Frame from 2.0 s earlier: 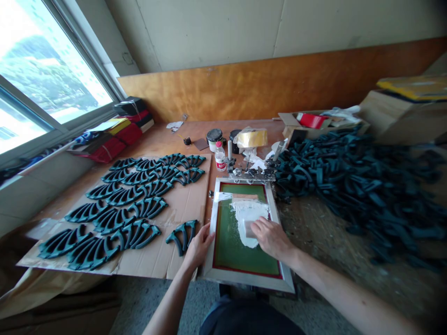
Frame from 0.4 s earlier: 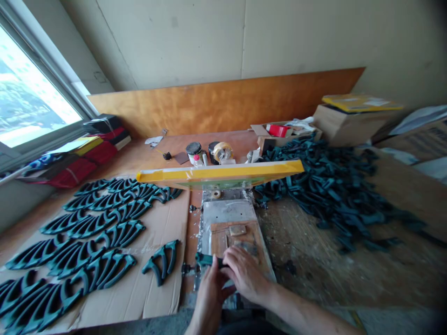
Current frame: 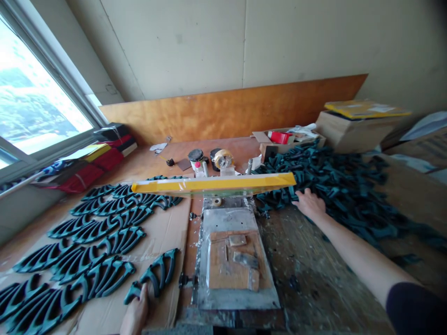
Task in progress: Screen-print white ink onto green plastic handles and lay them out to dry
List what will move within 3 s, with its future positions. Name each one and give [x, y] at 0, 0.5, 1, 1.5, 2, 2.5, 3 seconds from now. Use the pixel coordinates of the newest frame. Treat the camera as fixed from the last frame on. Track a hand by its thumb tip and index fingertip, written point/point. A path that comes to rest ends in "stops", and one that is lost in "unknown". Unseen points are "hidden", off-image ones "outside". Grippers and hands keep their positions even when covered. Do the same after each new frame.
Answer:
screen-printing frame with green mesh: [217, 186] [217, 186] [221, 190] [228, 247] [226, 258] [226, 258] [233, 211]
small ink squeegee: [231, 184] [231, 184] [231, 184] [231, 184] [231, 250] [233, 263] [210, 203]
green plastic handle: [182, 277] [145, 284] [140, 288] [134, 292] stops
green plastic handle: [296, 197] [266, 223] [233, 250] hidden hidden hidden [143, 228]
right hand: [296, 199]/[297, 195] [271, 226]/[270, 225] [231, 250]/[223, 247] [259, 217]/[254, 216] [239, 247]/[236, 253] [236, 259]/[236, 259] [253, 212]/[256, 215]

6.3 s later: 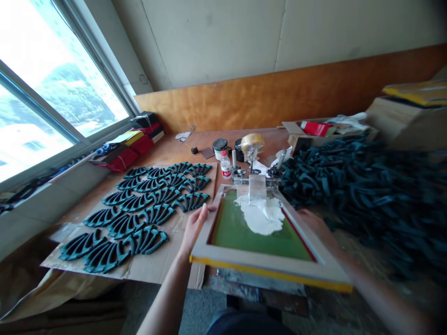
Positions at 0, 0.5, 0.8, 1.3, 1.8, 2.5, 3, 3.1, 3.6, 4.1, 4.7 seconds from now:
screen-printing frame with green mesh: [260, 228] [251, 242] [251, 241] [251, 242] [262, 209] [264, 172] [264, 172] [264, 172] [254, 244] [251, 241] [255, 243]
small ink squeegee: [257, 188] [256, 216] [257, 238] [265, 249] [259, 179] [259, 179] [259, 179] [259, 179] [259, 179] [265, 248] [259, 202]
green plastic handle: hidden hidden hidden hidden [263, 237] [213, 223] [202, 237] [200, 233] stops
green plastic handle: hidden hidden hidden hidden hidden hidden [285, 228] [267, 238] hidden hidden hidden
left hand: [207, 206]/[216, 209] [218, 234]/[217, 227] stops

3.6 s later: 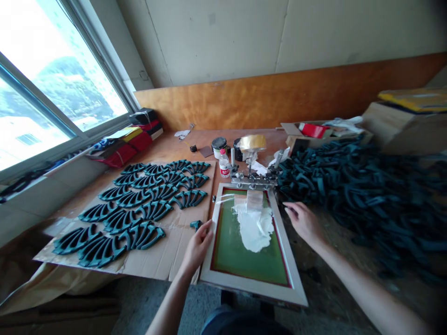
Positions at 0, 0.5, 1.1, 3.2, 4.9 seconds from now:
screen-printing frame with green mesh: [249, 239] [247, 237] [251, 239] [251, 236] [265, 165]
small ink squeegee: [255, 200] [260, 245] [256, 200] [257, 190] [257, 190]
left hand: [212, 230]/[211, 223] [214, 235]/[213, 227] [211, 226]/[208, 218] [207, 218]/[212, 218] [224, 204]/[230, 208]
right hand: [284, 210]/[279, 204] [267, 241]/[264, 247] [256, 202]/[252, 185] [285, 215]/[278, 212] [259, 232]/[262, 234]

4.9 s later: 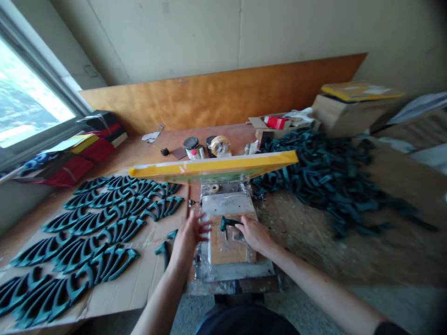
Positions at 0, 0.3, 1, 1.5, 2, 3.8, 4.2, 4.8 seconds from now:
screen-printing frame with green mesh: [217, 169] [217, 169] [217, 169] [225, 232] [224, 238] [240, 164] [240, 164] [234, 224]
small ink squeegee: [227, 189] [227, 189] [227, 189] [227, 189] [230, 234] hidden hidden [228, 184]
green plastic handle: [230, 223] [166, 248] hidden hidden [152, 265] stops
green plastic handle: hidden hidden [257, 226] hidden hidden [140, 278] [146, 272] [133, 280]
left hand: [195, 210]/[203, 211] [168, 246]/[176, 252] unknown
right hand: [237, 229]/[239, 229] [278, 227]/[269, 226] [268, 226]/[256, 217] [258, 216]/[253, 217] [237, 231]/[235, 236] unknown

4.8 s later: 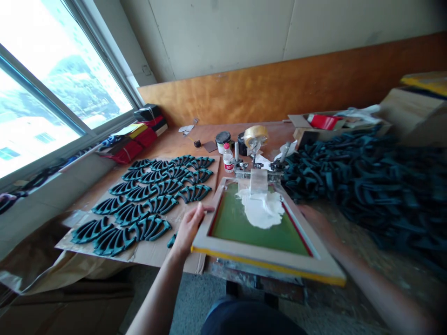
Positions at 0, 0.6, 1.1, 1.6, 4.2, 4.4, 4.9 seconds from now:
screen-printing frame with green mesh: [260, 221] [252, 230] [252, 231] [271, 176] [277, 166] [277, 166] [275, 163]
small ink squeegee: [258, 181] [263, 237] [264, 222] [260, 160] stops
green plastic handle: [201, 225] [201, 225] [201, 225] [201, 225] [201, 208] stops
green plastic handle: [192, 232] [192, 232] [192, 232] hidden [195, 209] stops
green plastic handle: [184, 238] [184, 238] [184, 238] hidden [189, 208] stops
green plastic handle: [172, 241] [172, 241] [172, 241] hidden [181, 208] stops
green plastic handle: hidden hidden hidden [264, 228] [172, 211] stops
green plastic handle: hidden hidden hidden hidden [285, 220] [268, 225] [255, 234]
left hand: [204, 206]/[214, 206] [217, 234]/[216, 224] [219, 232]/[215, 223] [198, 170]/[212, 173] [197, 220]/[192, 214] [198, 218]/[191, 211] [198, 163]/[215, 175]
right hand: [291, 212]/[284, 206] [269, 234]/[266, 241] [263, 226]/[255, 222] [277, 211]/[282, 212] [293, 226]/[287, 219] [277, 228]/[269, 223] [254, 239]/[245, 224]

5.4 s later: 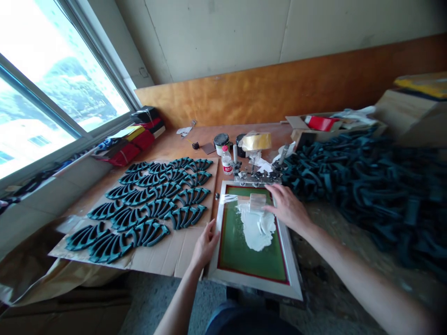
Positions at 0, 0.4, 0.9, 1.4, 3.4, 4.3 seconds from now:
screen-printing frame with green mesh: [252, 234] [252, 235] [253, 236] [266, 167] hidden [253, 236]
small ink squeegee: [257, 202] [265, 243] [258, 205] hidden [259, 201] [261, 216]
green plastic handle: hidden hidden hidden [264, 232] [193, 239] [193, 239]
left hand: [219, 232]/[215, 222] [218, 233]/[216, 224] [219, 230]/[214, 220] [200, 170]/[210, 171] unknown
right hand: [268, 203]/[267, 191] [271, 242]/[267, 247] [258, 211]/[252, 199] [270, 230]/[276, 231] [274, 205]/[272, 192] [260, 224]/[256, 216]

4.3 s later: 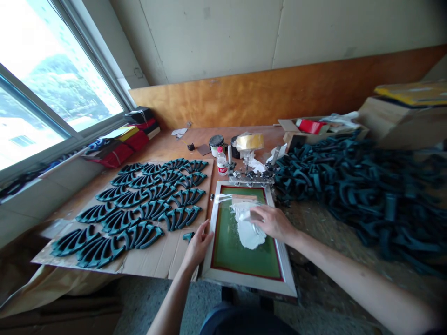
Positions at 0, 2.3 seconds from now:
small ink squeegee: [254, 215] [253, 190]
left hand: [213, 232]/[209, 222] [204, 215]/[210, 215]
right hand: [254, 222]/[249, 215] [281, 217]/[273, 212]

